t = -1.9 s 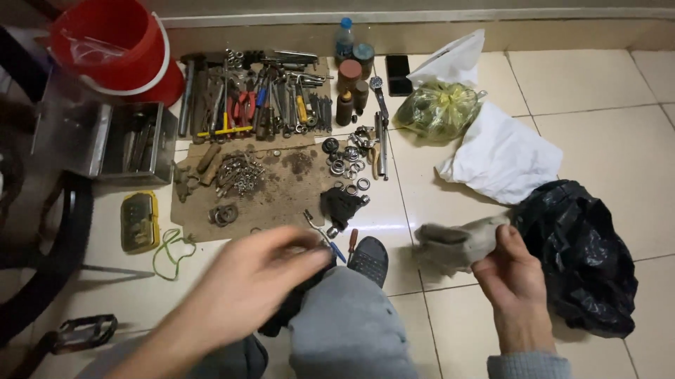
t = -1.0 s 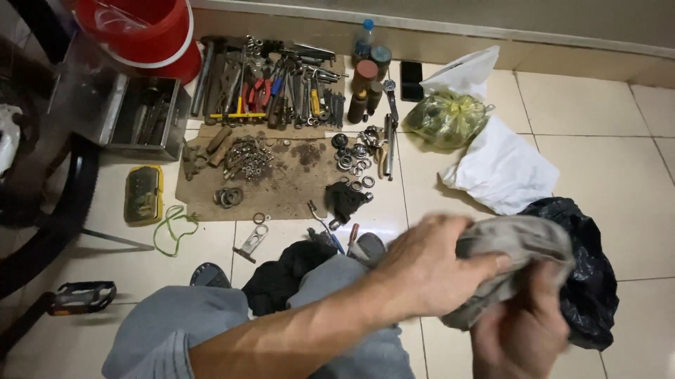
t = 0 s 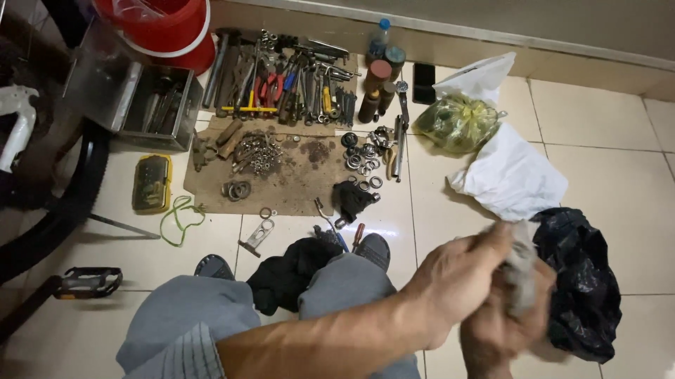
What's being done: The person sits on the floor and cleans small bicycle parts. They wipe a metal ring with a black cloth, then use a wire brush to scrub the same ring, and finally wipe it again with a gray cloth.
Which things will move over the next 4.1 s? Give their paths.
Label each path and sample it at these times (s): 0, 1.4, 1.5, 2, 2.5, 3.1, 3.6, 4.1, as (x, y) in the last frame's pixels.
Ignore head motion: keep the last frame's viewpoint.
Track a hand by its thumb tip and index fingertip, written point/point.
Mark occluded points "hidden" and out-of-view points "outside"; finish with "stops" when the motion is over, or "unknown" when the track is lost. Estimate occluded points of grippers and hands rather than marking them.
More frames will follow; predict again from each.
gray cloth: (519, 268) (494, 238) (485, 245) (459, 254) stops
left hand: (506, 221)/(520, 264) (423, 172)/(413, 170) (368, 158)/(363, 155) (285, 268)/(273, 250) (257, 253)/(244, 246) (265, 219)/(256, 209) (267, 218)/(265, 218) (267, 211)/(266, 216)
right hand: (504, 275)/(517, 252) (490, 208)/(494, 204) (492, 243)/(506, 240) (439, 278)/(449, 265) (351, 243)/(356, 240) (347, 229)/(359, 230) (341, 237)/(343, 233) (337, 224)/(340, 224)

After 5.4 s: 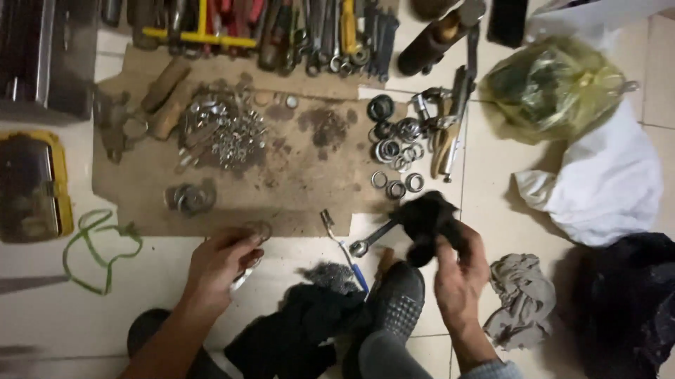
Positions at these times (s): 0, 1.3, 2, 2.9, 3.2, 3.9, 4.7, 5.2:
thin metal ring: (260, 231) (261, 237) (263, 239) (263, 243) (261, 240) (262, 237) (277, 233) (288, 230)
steel wool scrubber: (331, 278) (331, 278) (331, 278) (331, 278) (331, 278) (332, 254) (359, 235) (316, 246)
large black cloth: (301, 328) (301, 328) (301, 328) (301, 328) (301, 328) (301, 328) (273, 371) (251, 373)
left hand: (258, 238)/(259, 236) (258, 242)/(258, 240) (259, 243)/(259, 240) (262, 245)/(259, 247) (261, 244)/(260, 241) (259, 240)/(258, 238) (300, 353)/(299, 350) (282, 233)/(283, 232)
right hand: (442, 238)/(449, 225) (376, 261)/(378, 248) (378, 261)/(377, 248) (381, 265)/(378, 252) (333, 300)/(341, 264) (337, 253)/(337, 235) (368, 245)/(371, 224) (317, 263)/(316, 232)

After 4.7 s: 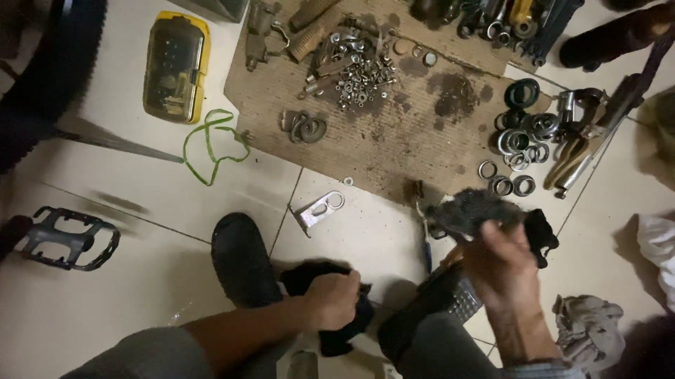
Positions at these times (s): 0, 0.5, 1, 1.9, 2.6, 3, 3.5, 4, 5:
thin metal ring: (379, 184) (396, 184) (386, 190) (383, 186) (386, 184) (380, 173) (388, 172) (393, 189) (385, 183)
steel wool scrubber: (471, 214) (432, 209) (402, 197) (418, 187) (405, 202) (426, 181) (415, 196) (423, 203) (423, 180)
left hand: (351, 300)/(350, 297) (390, 186)/(388, 185) (386, 184)/(388, 179) (370, 187)/(373, 182) (381, 173)/(381, 174) (370, 171)/(370, 171) (381, 173)/(379, 174) (390, 178)/(391, 176) (375, 179)/(373, 182)
right hand: (482, 227)/(490, 207) (431, 225)/(439, 195) (409, 210)/(405, 192) (417, 196)/(422, 171) (417, 208)/(399, 184) (429, 181)/(426, 161) (392, 185)/(398, 176) (401, 204)/(404, 193) (431, 190)/(417, 182)

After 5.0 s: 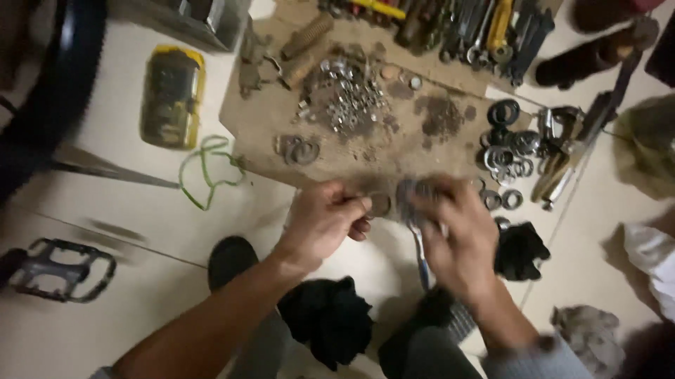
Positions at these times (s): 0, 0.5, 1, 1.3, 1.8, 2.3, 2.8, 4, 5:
thin metal ring: (379, 204) (384, 213) (383, 210) (375, 217) (377, 213) (370, 216) (385, 225) stops
steel wool scrubber: (415, 200) (427, 187) (414, 230) (413, 228) (412, 212) (443, 199) (409, 265) (424, 202) (414, 250)
left hand: (369, 200)/(367, 204) (371, 209)/(370, 208) (375, 210)/(373, 198) (371, 212)/(365, 211) (372, 209)/(372, 202) (365, 210)/(362, 201) (383, 219)/(383, 210) (370, 218)/(374, 215) (379, 217)/(384, 207)
right hand: (423, 210)/(409, 203) (420, 188)/(413, 188) (391, 221)/(389, 209) (398, 214)/(394, 194) (420, 226)/(405, 216) (432, 199)/(438, 181) (387, 239)/(383, 233) (421, 205)/(417, 193) (389, 237)/(388, 229)

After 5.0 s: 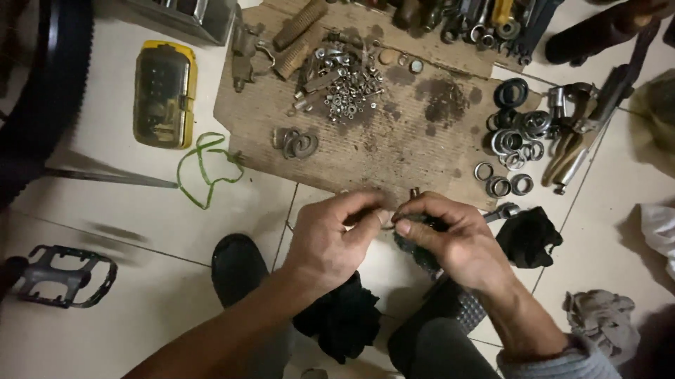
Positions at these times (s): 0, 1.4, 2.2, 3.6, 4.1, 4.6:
thin metal ring: (388, 218) (378, 207) (393, 217) (391, 213) (383, 204) (376, 204)
steel wool scrubber: (419, 242) (409, 220) (419, 251) (413, 246) (398, 230) (403, 220)
left hand: (380, 209)/(386, 199) (370, 200)/(371, 197) (391, 204)/(390, 202) (382, 205)/(387, 201) (370, 206)/(377, 207) (369, 198)/(375, 196)
right hand: (392, 230)/(391, 221) (411, 241)/(402, 216) (389, 235)/(387, 231) (397, 228)/(393, 209) (389, 252)/(388, 217) (415, 237)/(413, 200)

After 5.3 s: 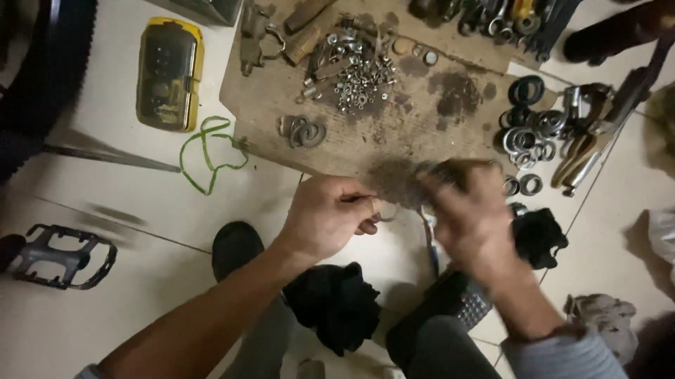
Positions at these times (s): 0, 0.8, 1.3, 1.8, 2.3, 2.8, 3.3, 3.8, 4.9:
thin metal ring: (385, 210) (398, 202) (385, 189) (388, 206) (388, 212) (402, 203) (384, 193) (383, 212) (396, 211)
steel wool scrubber: (430, 184) (407, 228) (429, 212) (419, 222) (449, 191) (401, 239) (426, 215) (405, 216) (392, 251)
left hand: (374, 202)/(378, 198) (388, 197)/(393, 192) (375, 195)/(373, 194) (379, 205)/(377, 210) (374, 205)/(380, 204) (388, 206)/(389, 199) (376, 194)/(376, 198) (377, 208)/(379, 206) (383, 208)/(385, 209)
right hand: (437, 200)/(419, 179) (400, 207)/(400, 203) (438, 196)/(422, 189) (437, 263)/(404, 238) (444, 191)/(444, 172) (394, 207)/(386, 205) (423, 232)/(429, 197) (424, 224)/(415, 212) (393, 224)/(388, 233)

